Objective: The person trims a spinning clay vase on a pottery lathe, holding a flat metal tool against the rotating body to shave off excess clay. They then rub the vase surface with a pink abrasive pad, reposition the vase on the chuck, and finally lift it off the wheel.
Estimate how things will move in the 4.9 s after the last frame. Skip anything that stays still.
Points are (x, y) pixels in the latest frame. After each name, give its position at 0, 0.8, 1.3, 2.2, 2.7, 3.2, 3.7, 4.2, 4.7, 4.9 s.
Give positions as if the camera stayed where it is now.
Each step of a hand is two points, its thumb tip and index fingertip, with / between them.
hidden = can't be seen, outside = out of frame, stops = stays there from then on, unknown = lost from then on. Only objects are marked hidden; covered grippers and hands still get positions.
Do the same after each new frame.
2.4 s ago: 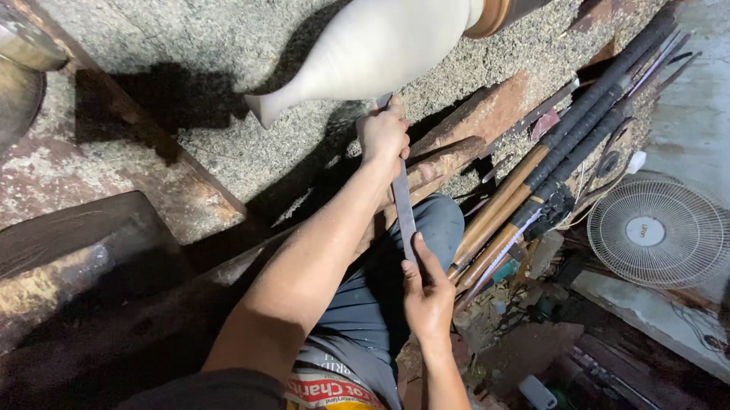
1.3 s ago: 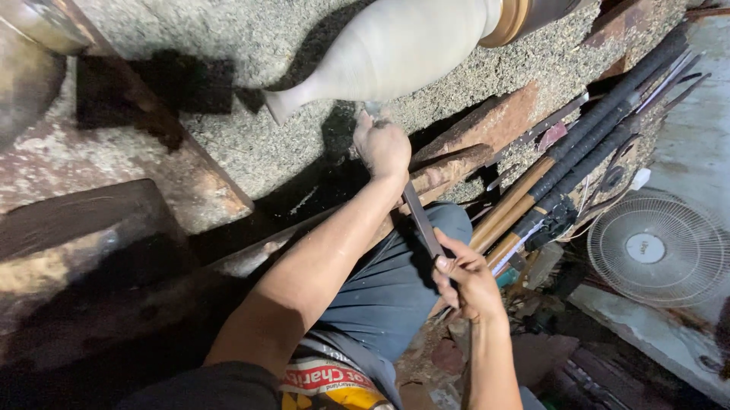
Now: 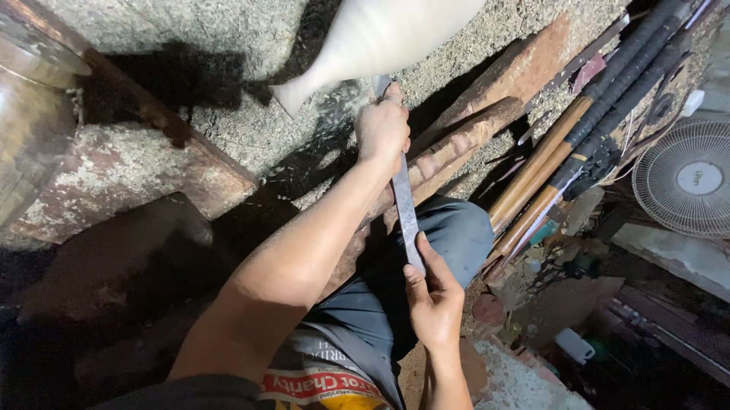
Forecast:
long flat steel chisel: (401, 191) (404, 204) (401, 201) (403, 204) (402, 198) (408, 191) (438, 182) (430, 183) (431, 175) (431, 175)
left hand: (397, 85)/(396, 91) (385, 104)/(385, 102) (381, 111)/(377, 91) (371, 104)/(366, 94) (384, 93)/(387, 96) (406, 85)/(410, 94) (424, 89)/(431, 96) (389, 82)/(395, 84) (405, 80)/(421, 88) (416, 83)/(426, 100)
right hand: (408, 267)/(421, 238) (416, 268)/(426, 238) (422, 268)/(427, 236) (428, 265)/(427, 235) (416, 268)/(424, 237) (412, 266)/(426, 237) (457, 258)/(470, 230) (457, 238)/(454, 211) (448, 243)/(455, 217) (446, 243)/(455, 217)

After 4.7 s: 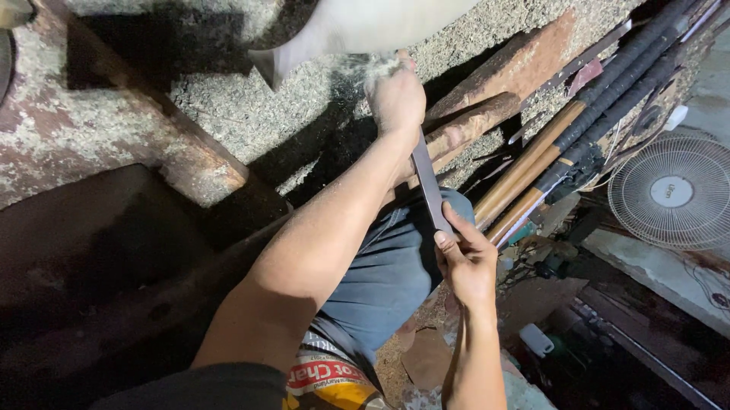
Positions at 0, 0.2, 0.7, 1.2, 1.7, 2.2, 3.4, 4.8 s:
long flat steel chisel: (422, 163) (422, 163) (427, 159) (429, 162) (430, 202) (427, 212) (380, 170) (370, 167)
left hand: (401, 61)/(417, 70) (413, 64)/(421, 84) (425, 50)/(434, 64) (435, 58)/(447, 72) (447, 19)/outside (381, 69)/(357, 46) (400, 72)/(403, 90) (382, 64)/(387, 71)
right hand: (436, 234)/(445, 207) (434, 234)/(444, 208) (430, 237)/(445, 211) (425, 235)/(441, 211) (424, 283)/(439, 256) (417, 290)/(434, 260) (368, 263)/(387, 226) (366, 257)/(382, 222)

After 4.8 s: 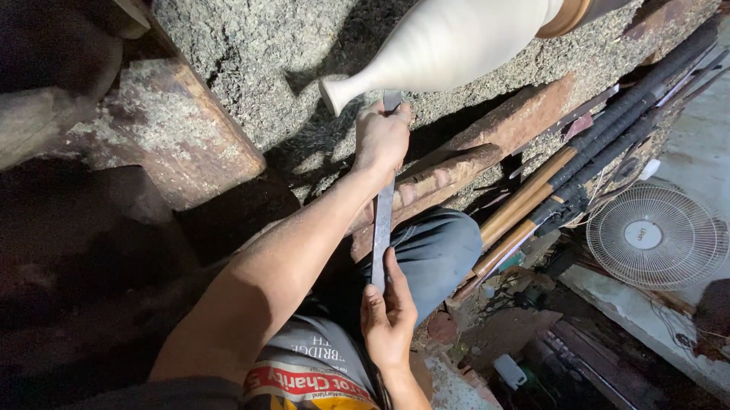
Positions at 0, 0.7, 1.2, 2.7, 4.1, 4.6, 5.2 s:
long flat steel chisel: (384, 199) (411, 206) (406, 199) (407, 193) (408, 192) (410, 186) (412, 185)
left hand: (408, 105)/(411, 110) (382, 112)/(390, 119) (375, 105)/(386, 107) (388, 96)/(402, 102) (385, 92)/(396, 102) (393, 92)/(398, 90) (400, 88)/(407, 93)
right hand: (371, 286)/(389, 253) (439, 268)/(434, 240) (433, 262)/(429, 235) (426, 264)/(427, 235) (431, 256)/(430, 227) stops

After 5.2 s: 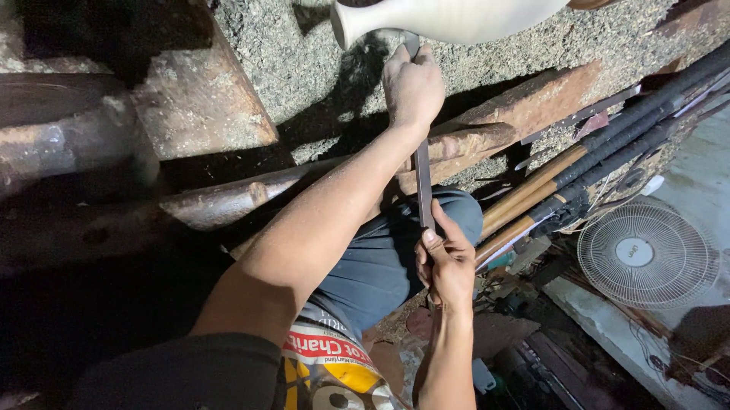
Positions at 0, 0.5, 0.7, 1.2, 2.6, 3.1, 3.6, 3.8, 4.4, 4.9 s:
long flat steel chisel: (422, 154) (425, 150) (426, 148) (429, 147) (419, 153) (423, 148) (424, 149) (423, 150) (425, 142) (433, 139)
left hand: (424, 47)/(429, 55) (437, 44)/(442, 51) (442, 48)/(442, 55) (446, 50)/(450, 71) (423, 44)/(424, 39) (437, 46)/(441, 50) (422, 39)/(427, 48) (425, 41)/(429, 39) (436, 38)/(431, 34) (462, 45)/(463, 52)
right hand: (427, 232)/(433, 203) (424, 228)/(433, 202) (422, 225)/(433, 201) (422, 224)/(434, 201) (424, 232)/(430, 203) (419, 231)/(429, 205) (435, 223)/(438, 195) (431, 224)/(436, 195) (423, 221)/(432, 198) (417, 220)/(432, 198)

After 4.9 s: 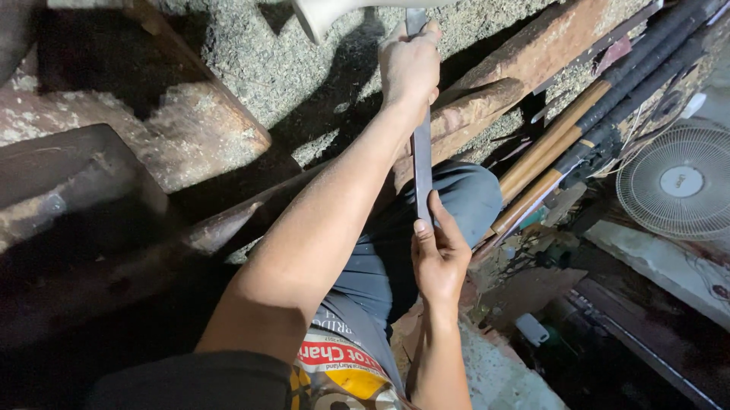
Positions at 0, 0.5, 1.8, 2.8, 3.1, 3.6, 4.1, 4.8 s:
long flat steel chisel: (421, 134) (408, 165) (341, 185) (342, 185) (349, 185) (366, 177) (450, 177) (582, 104)
left hand: (435, 26)/(438, 33) (402, 62)/(403, 78) (339, 73)/(343, 75) (340, 80)/(346, 84) (347, 71)/(352, 80) (363, 71)/(361, 75) (333, 34)/(312, 7) (297, 43)/(277, 17)
right hand: (419, 221)/(431, 196) (407, 275)/(421, 236) (319, 295)/(342, 245) (325, 293)/(339, 242) (330, 297)/(349, 245) (368, 285)/(384, 237) (474, 277)/(468, 266) (581, 147)/(592, 144)

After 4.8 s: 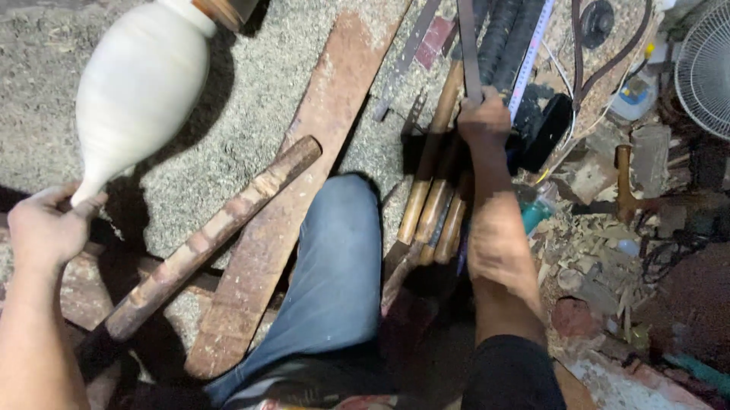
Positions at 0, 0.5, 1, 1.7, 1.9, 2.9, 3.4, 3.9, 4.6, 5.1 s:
long flat steel chisel: (469, 46) (471, 21) outside outside outside hidden hidden hidden hidden hidden
flat steel scraper blade: hidden hidden hidden (110, 249) (124, 243) (85, 239) (82, 239) (90, 234) (90, 232) (81, 235)
notched wooden tool-rest pole: (160, 281) (160, 281) (80, 323) (57, 324) stops
left hand: (99, 201)/(76, 194) (74, 218)/(28, 205) (106, 320)/(78, 302) (77, 231)/(98, 223) (82, 228)/(100, 220) (54, 223)/(59, 217) (51, 223)/(55, 218) (50, 220)/(55, 216) (51, 213)/(60, 208) (44, 220)/(49, 214)
right hand: (466, 97)/(478, 86) (394, 114)/(411, 117) (578, 78)/(563, 73) (139, 279)/(120, 251) (161, 272)/(149, 235) (125, 258)/(100, 237) (123, 260)/(99, 238) (139, 256)/(119, 233) (135, 258)/(116, 234) (130, 255)/(106, 236)

